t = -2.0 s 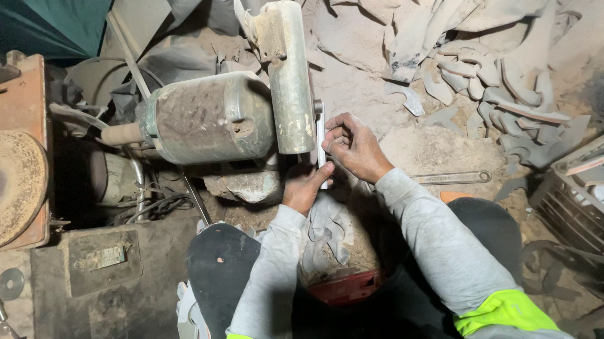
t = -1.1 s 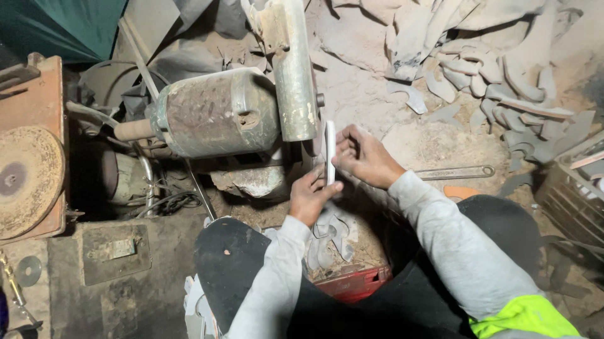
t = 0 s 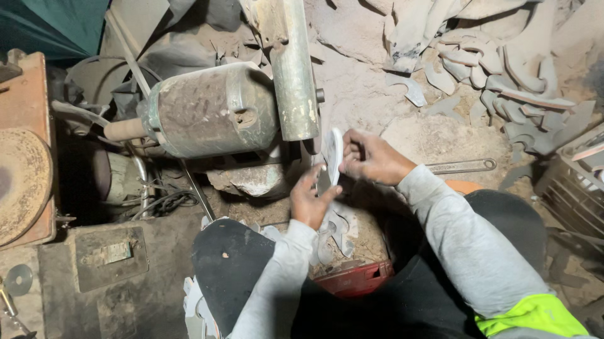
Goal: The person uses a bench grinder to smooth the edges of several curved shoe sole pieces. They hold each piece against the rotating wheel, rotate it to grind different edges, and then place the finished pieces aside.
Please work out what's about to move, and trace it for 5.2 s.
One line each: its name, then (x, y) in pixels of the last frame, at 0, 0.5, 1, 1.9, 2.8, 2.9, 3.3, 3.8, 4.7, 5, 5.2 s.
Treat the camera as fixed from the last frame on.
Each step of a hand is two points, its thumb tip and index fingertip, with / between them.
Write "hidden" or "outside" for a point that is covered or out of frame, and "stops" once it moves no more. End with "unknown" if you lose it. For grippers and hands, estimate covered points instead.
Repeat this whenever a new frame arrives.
white curved sole piece with grey end: (333, 160) (328, 133) (328, 147) (325, 152) (334, 143) (330, 141) (328, 139) (337, 145) (339, 147) (332, 164) (334, 169)
left hand: (338, 191)/(320, 166) (338, 167)/(335, 156) (338, 168)/(333, 157) (340, 188)/(334, 163) (341, 180)/(337, 160) (338, 177)/(340, 164) (335, 176)/(340, 168) (340, 186)/(333, 159) (342, 185)/(334, 158) (339, 187)/(344, 170) (341, 202)/(345, 187)
right hand: (344, 168)/(344, 157) (333, 138)/(334, 117) (332, 139)/(333, 121) (327, 156)/(331, 144) (339, 150)/(341, 131) (334, 145)/(336, 130) (331, 142)/(333, 127) (342, 153)/(346, 136) (342, 155)/(342, 130) (336, 155)/(339, 144) (335, 171)/(339, 159)

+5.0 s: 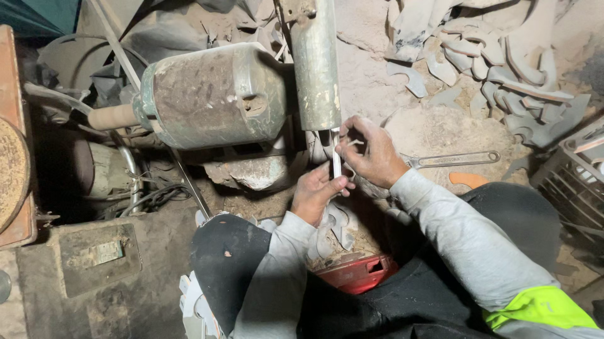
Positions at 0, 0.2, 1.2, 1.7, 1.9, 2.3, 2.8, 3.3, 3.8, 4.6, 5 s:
white curved sole piece with grey end: (336, 156) (336, 161) (340, 150) (332, 165) (332, 158) (335, 156) (331, 157) (339, 129) (336, 151) (161, 280) (189, 295)
left hand: (344, 180)/(347, 162) (344, 196)/(347, 179) (348, 186)/(346, 166) (340, 196)/(327, 183) (337, 190)/(320, 170) (344, 188)/(347, 179) (326, 186)/(308, 165) (346, 167)/(343, 141) (338, 181)/(322, 158) (174, 289)/(154, 271) (190, 294)/(177, 275)
right hand: (341, 147)/(344, 135) (339, 164)/(343, 151) (344, 150)/(348, 142) (342, 171)/(338, 156) (348, 162)/(345, 146) (338, 147)/(342, 136) (366, 168)/(356, 148) (345, 138)/(347, 122) (347, 165)/(342, 147) (350, 189)/(354, 181) (321, 196)/(316, 190)

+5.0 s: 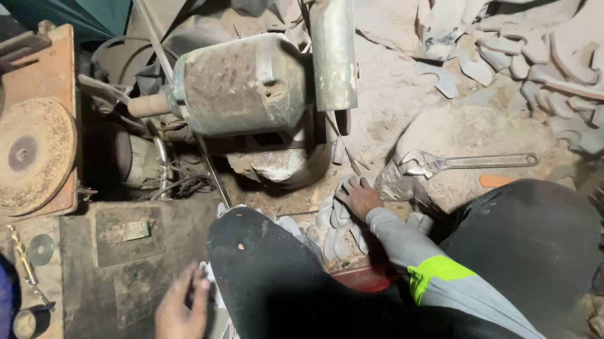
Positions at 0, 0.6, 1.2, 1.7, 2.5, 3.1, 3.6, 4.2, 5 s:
grey curved sole piece with orange-striped edge: (347, 191) (375, 143) (362, 126) (369, 150) (377, 143) (369, 132) (369, 129) (370, 136) (363, 124)
left hand: (207, 280)/(197, 261) (371, 178)/(355, 169) (365, 160)/(378, 165) (374, 182)/(380, 184) (399, 181)/(407, 180) (422, 165)/(420, 176) (421, 164)/(422, 167) (366, 171)/(350, 147) (381, 144)/(392, 142)
right hand: (341, 195)/(336, 189) (370, 133)/(374, 126) (363, 115)/(366, 112) (367, 134)/(379, 132) (373, 129)/(374, 130) (368, 121)/(370, 118) (368, 118)/(374, 115) (372, 122)/(384, 121) (361, 105)/(371, 106)

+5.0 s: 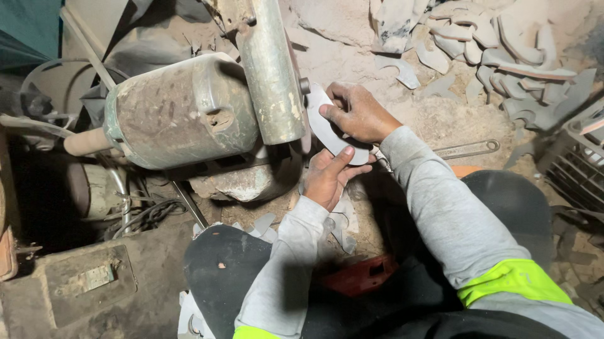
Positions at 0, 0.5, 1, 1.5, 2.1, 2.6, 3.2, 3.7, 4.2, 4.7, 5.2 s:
grey curved sole piece with orange-striped edge: (327, 131) (332, 157) (329, 144) (328, 134) (339, 146) (336, 168) (333, 134) (331, 128) (345, 143) (343, 146) (339, 134)
left hand: (348, 148)/(359, 144) (358, 177)/(363, 167) (353, 162)/(364, 154) (353, 154)/(364, 146) (346, 176)/(346, 165) (347, 176)/(347, 171) (375, 163)/(376, 172) (371, 160)/(376, 165) (355, 172)/(352, 167) (374, 172)/(378, 171) (379, 156)/(379, 152)
right hand: (323, 111)/(333, 111) (330, 139)/(342, 138) (323, 122)/(332, 122) (321, 112)/(330, 110) (349, 140)/(344, 131) (348, 169)/(341, 159) (330, 122)/(331, 120) (329, 117)/(331, 108) (340, 126)/(339, 108) (332, 129)/(338, 129) (336, 118)/(350, 120)

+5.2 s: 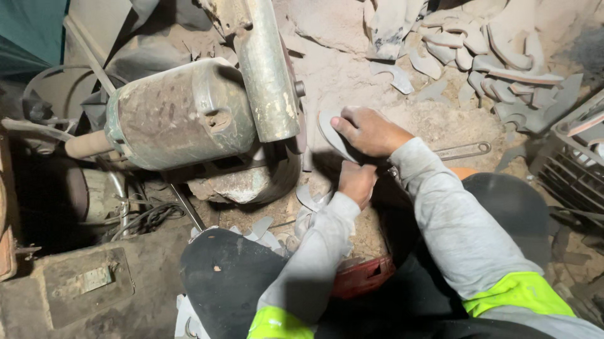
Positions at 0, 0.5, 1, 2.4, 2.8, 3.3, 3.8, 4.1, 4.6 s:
grey curved sole piece with orange-striped edge: (335, 137) (317, 122) (319, 126) (349, 147) (321, 129) (317, 111) (327, 135) (348, 147) (333, 148)
left hand: (375, 158)/(374, 154) (388, 91)/(401, 78) (361, 149)/(366, 142) (389, 169)/(390, 171) (350, 153)/(359, 159) (336, 138)/(343, 140) (375, 153)/(378, 167) (384, 170)/(388, 167) (322, 184)/(323, 176)
right hand: (332, 121)/(345, 123) (320, 119)/(332, 115) (325, 120)/(336, 116) (341, 133)/(354, 143) (320, 120)/(327, 124) (315, 100)/(323, 105) (325, 132)/(338, 132) (350, 144)/(345, 122) (350, 140)/(342, 139)

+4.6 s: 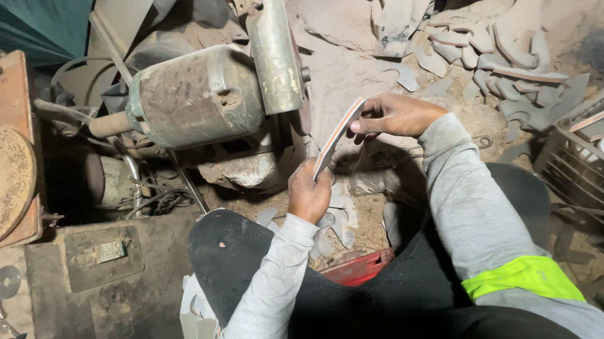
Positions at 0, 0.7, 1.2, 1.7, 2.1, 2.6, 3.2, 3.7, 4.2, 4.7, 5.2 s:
grey curved sole piece with orange-striped edge: (337, 137) (334, 130) (327, 125) (317, 111) (316, 116) (319, 138) (317, 131) (324, 139) (329, 147) (324, 138) (319, 111)
left hand: (325, 173)/(326, 165) (334, 166)/(331, 154) (337, 156)/(318, 136) (329, 144)/(323, 140) (328, 143)/(326, 135) (335, 174)/(329, 154) (336, 167)/(327, 142) (335, 176)/(321, 152) (331, 181)/(315, 156) (338, 172)/(325, 150) (332, 152)/(327, 135)
right hand: (353, 129)/(346, 129) (345, 115)/(340, 111) (332, 132)/(335, 113) (323, 126)/(324, 110) (321, 124)/(321, 109) (323, 154)/(322, 139) (322, 139)/(323, 121) (330, 151)/(328, 131) (339, 161)/(334, 137) (329, 148)/(327, 129) (327, 127)/(326, 106)

